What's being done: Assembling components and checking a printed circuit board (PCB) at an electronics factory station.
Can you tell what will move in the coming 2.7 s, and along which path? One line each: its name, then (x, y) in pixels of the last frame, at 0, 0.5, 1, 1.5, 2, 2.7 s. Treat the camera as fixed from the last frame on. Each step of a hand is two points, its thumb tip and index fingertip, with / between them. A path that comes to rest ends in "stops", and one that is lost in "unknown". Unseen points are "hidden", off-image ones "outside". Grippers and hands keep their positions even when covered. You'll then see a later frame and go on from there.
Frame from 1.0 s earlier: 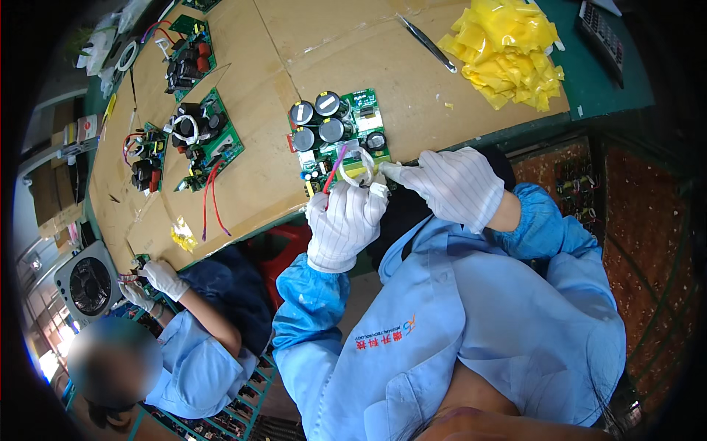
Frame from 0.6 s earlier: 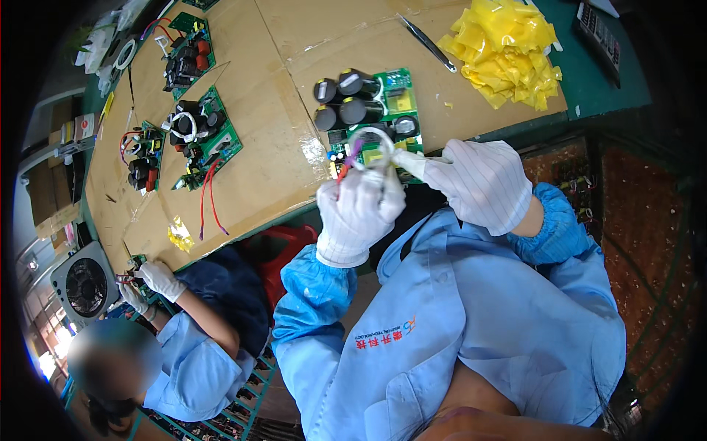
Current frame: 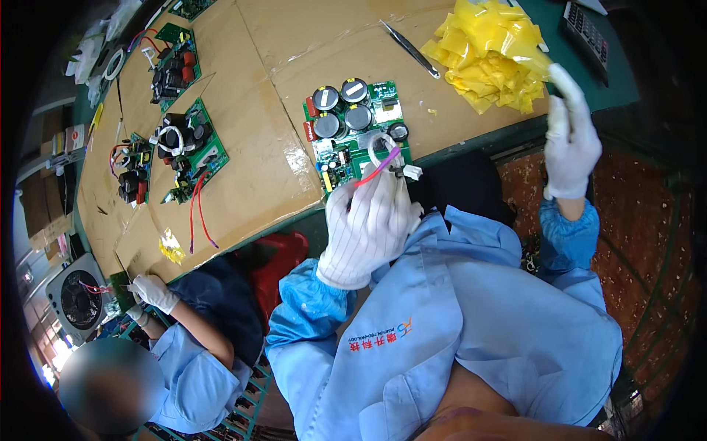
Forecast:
green circuit board with four large capacitors and red, purple and white wires: (358, 139) (377, 141) (375, 141) (370, 143) stops
left hand: (406, 202)/(403, 185) (374, 147)/(366, 99) (369, 142)/(364, 102) (336, 144)/(357, 87) (378, 105)/(375, 83) (383, 95)/(382, 84)
right hand: (549, 101)/(547, 74) (429, 169)/(414, 148) (427, 156)/(403, 144) (457, 115)/(443, 100) (477, 126)/(474, 94) (420, 130)/(400, 113)

